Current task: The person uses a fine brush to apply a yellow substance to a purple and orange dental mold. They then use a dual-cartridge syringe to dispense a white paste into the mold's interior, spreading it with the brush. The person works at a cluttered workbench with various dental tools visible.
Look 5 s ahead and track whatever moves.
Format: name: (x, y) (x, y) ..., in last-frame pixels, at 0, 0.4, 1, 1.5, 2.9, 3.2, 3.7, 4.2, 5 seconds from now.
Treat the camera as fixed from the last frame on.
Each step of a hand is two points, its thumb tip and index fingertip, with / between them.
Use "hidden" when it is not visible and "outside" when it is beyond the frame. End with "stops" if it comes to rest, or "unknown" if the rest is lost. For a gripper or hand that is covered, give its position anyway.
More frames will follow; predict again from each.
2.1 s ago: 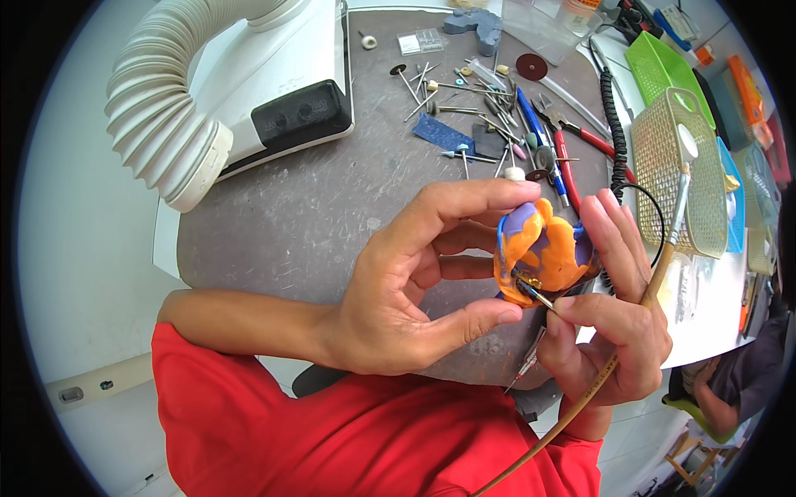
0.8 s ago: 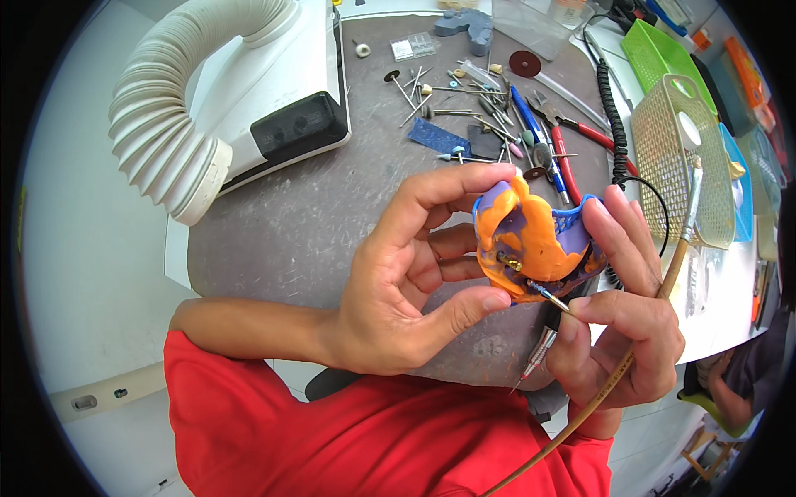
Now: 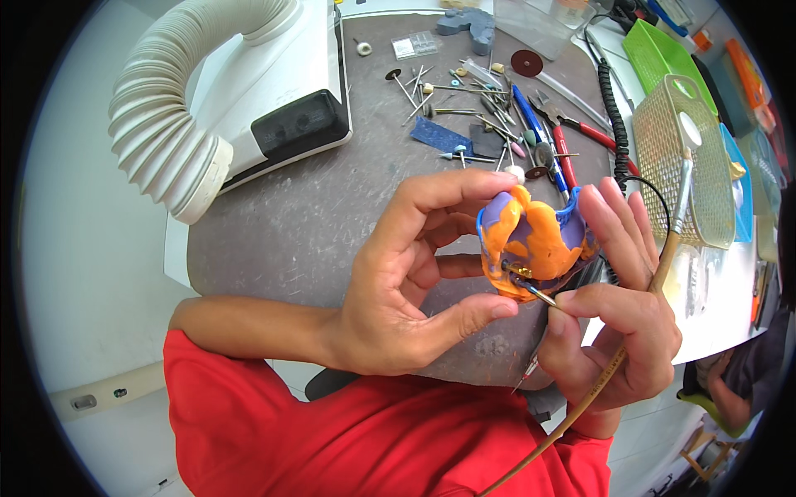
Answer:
purple and orange dental mold in blue tray: (532, 244) (532, 246) (532, 248) (532, 246) (535, 247) (536, 246) (534, 245) (533, 249) (533, 264)
wooden-handled fine brush: (621, 355) (615, 351) (612, 350) (604, 346) (605, 351) (602, 349) (609, 349) (605, 346) (598, 356)
left hand: (505, 319)/(498, 184) (504, 326)/(498, 195) (504, 317)/(508, 206) (508, 321)/(504, 204) (513, 315)/(516, 214) (510, 318)/(515, 215) (508, 321)/(512, 210) (508, 322)/(514, 219) (511, 314)/(521, 244)
right hand: (543, 304)/(583, 286) (543, 295)/(576, 286) (537, 291)/(568, 285) (541, 283)/(562, 280) (546, 283)/(567, 281) (549, 283)/(565, 284) (551, 280)/(567, 278) (545, 284)/(567, 284) (550, 294)/(566, 293)

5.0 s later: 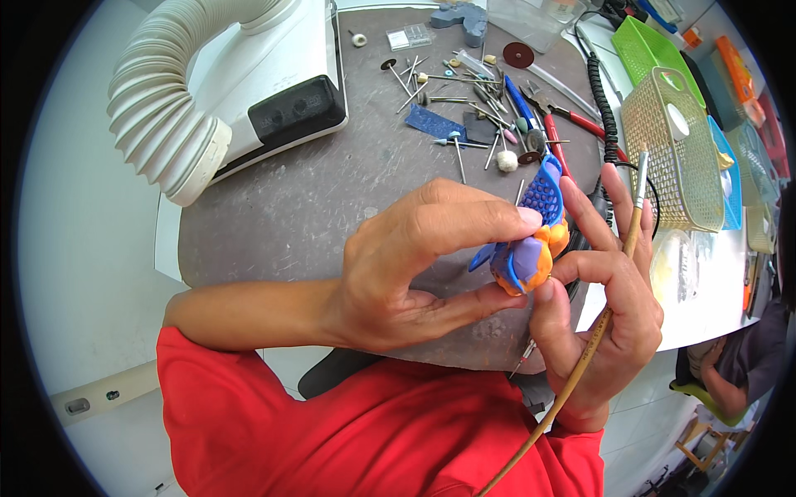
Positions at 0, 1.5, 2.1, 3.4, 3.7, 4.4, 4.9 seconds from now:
purple and orange dental mold in blue tray: (530, 241) (533, 241) (535, 247) (496, 266) (493, 266) (471, 256) (470, 258)
wooden-handled fine brush: (597, 333) (606, 341) (606, 342) (633, 271) (593, 254) (554, 245) (554, 245)
small blue and gold metal pin: hidden (538, 276) (539, 281) hidden hidden (503, 229) (501, 236)
left hand: (508, 295)/(520, 217) (506, 327)/(516, 199) (506, 330)/(520, 204) (473, 243)/(491, 201) (476, 326)/(509, 195) (441, 287)/(504, 164) (445, 290)/(497, 168)
right hand: (547, 273)/(562, 272) (547, 267)/(567, 274) (543, 273)/(567, 280) (611, 213)/(622, 192) (590, 182)/(558, 141) (521, 236)/(528, 230) (513, 238)/(515, 226)

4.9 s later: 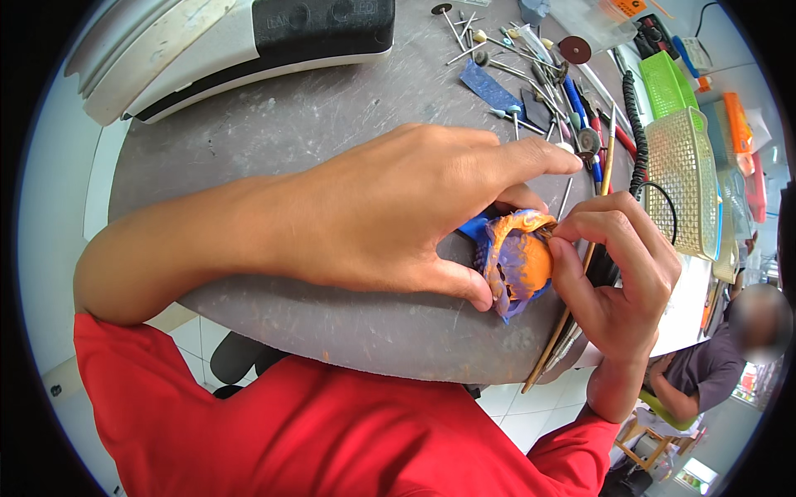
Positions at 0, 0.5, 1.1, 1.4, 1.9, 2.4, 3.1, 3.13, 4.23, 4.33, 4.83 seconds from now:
purple and orange dental mold in blue tray: (517, 258) (516, 258) (524, 269) (510, 262) (519, 258) (512, 261) (514, 261) (513, 262) (530, 270) stops
small blue and gold metal pin: (546, 236) (546, 235) hidden hidden hidden (536, 234) (543, 233) (542, 233) (564, 253) (575, 255) (582, 247)
left hand: (473, 293)/(566, 160) (467, 297)/(568, 160) (471, 309)/(572, 227) (463, 310)/(532, 241) (459, 309)/(538, 199) (472, 310)/(541, 209) (475, 307)/(533, 210) (474, 306)/(532, 209) (521, 260)/(555, 224) (528, 244)/(543, 226) (532, 249)/(560, 212)
right hand: (554, 240)/(570, 228) (561, 247)/(572, 232) (519, 328)/(578, 228) (510, 315)/(562, 231) (523, 289)/(572, 230) (554, 251)/(566, 233) (555, 245)/(572, 236) (555, 246)/(572, 238) (582, 265)/(598, 250) (597, 265)/(612, 254) (617, 243)/(611, 247)

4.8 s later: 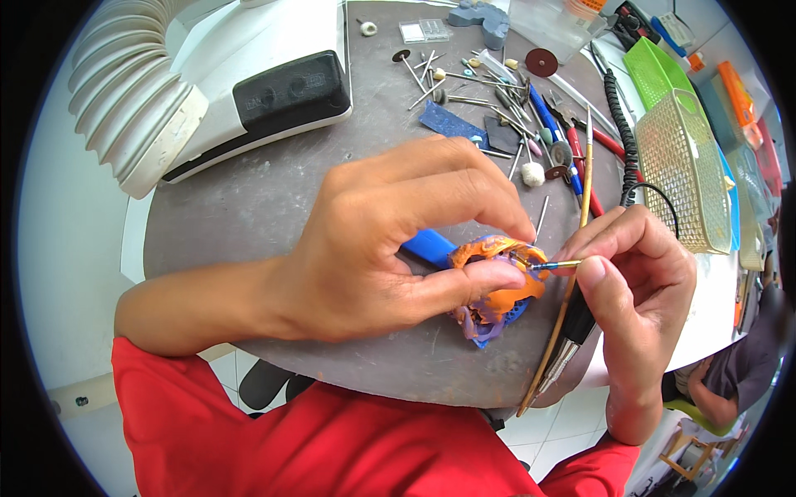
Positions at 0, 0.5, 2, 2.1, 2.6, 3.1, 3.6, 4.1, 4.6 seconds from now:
purple and orange dental mold in blue tray: (496, 288) (496, 288) (496, 288) (496, 288) (496, 288) (496, 284) (516, 286) (515, 288) (493, 289)
small blue and gold metal pin: (550, 266) (546, 260) (532, 268) (532, 269) (536, 268) (547, 246) (581, 261) (579, 264) (561, 265)
left hand: (497, 274)/(514, 234) (490, 267)/(499, 251) (487, 272)/(499, 253) (487, 272)/(498, 254) (487, 276)/(500, 250) (462, 354)/(526, 197) (460, 383)/(493, 126) (467, 377)/(500, 127) (464, 365)/(516, 172)
right hand: (582, 256)/(587, 262) (571, 254)/(578, 253) (551, 274)/(561, 264) (550, 276)/(560, 265) (556, 274)/(566, 264) (582, 265)/(581, 255) (613, 262)/(616, 259) (611, 266)/(614, 261) (588, 272)/(595, 264)

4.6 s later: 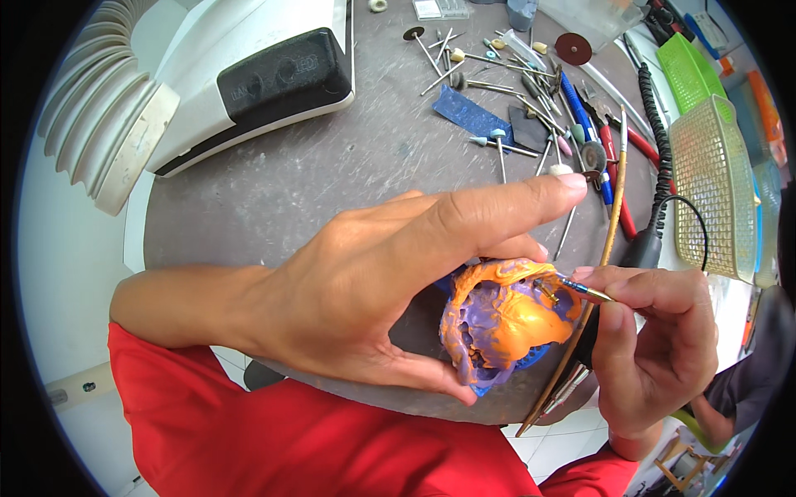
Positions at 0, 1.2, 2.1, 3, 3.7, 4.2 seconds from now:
purple and orange dental mold in blue tray: (507, 321) (505, 332) (507, 329) (507, 328) (495, 326) (492, 318)
small blue and gold metal pin: (586, 291) (572, 311) (576, 301) (568, 290) (544, 293) (537, 293)
left hand: (468, 385)/(549, 186) (468, 376)/(548, 283) (461, 387)/(555, 233) (453, 392)/(549, 209) (467, 387)/(548, 238) (458, 381)/(547, 219)
right hand: (614, 302)/(623, 293) (570, 326)/(604, 317) (598, 317)/(617, 303) (591, 308)/(607, 292) (564, 305)/(573, 291) (557, 311)/(563, 290)

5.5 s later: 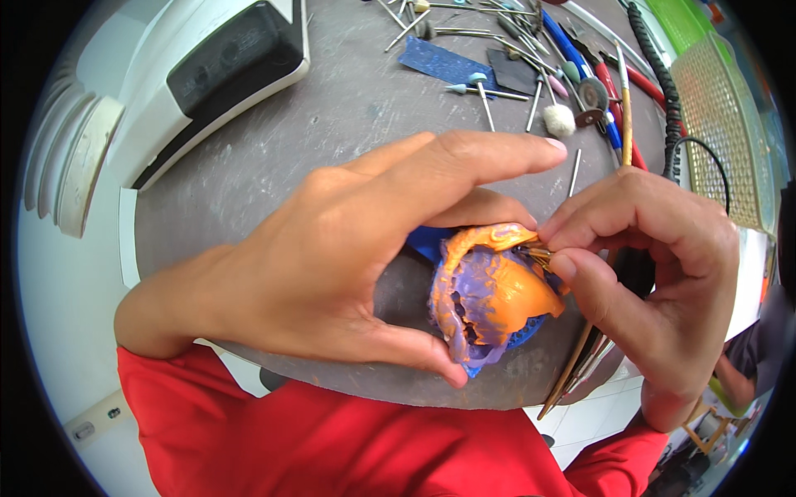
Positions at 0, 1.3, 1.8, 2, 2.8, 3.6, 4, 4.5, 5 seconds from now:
small blue and gold metal pin: (539, 253) (546, 268) (541, 268) (542, 265) (536, 262) stops
left hand: (444, 372)/(531, 149) (470, 363)/(541, 162) (464, 365)/(533, 171) (465, 362)/(531, 175) (467, 364)/(538, 163) (476, 359)/(571, 171) (460, 359)/(535, 172) (452, 358)/(543, 182) (451, 356)/(552, 175)
right hand: (565, 263)/(570, 248) (563, 288)/(587, 267) (557, 291)/(576, 267) (564, 294)/(579, 270) (551, 278)/(566, 261) (544, 277)/(560, 260) (558, 275)/(570, 262) (557, 266)/(568, 253) (571, 283)/(568, 248)

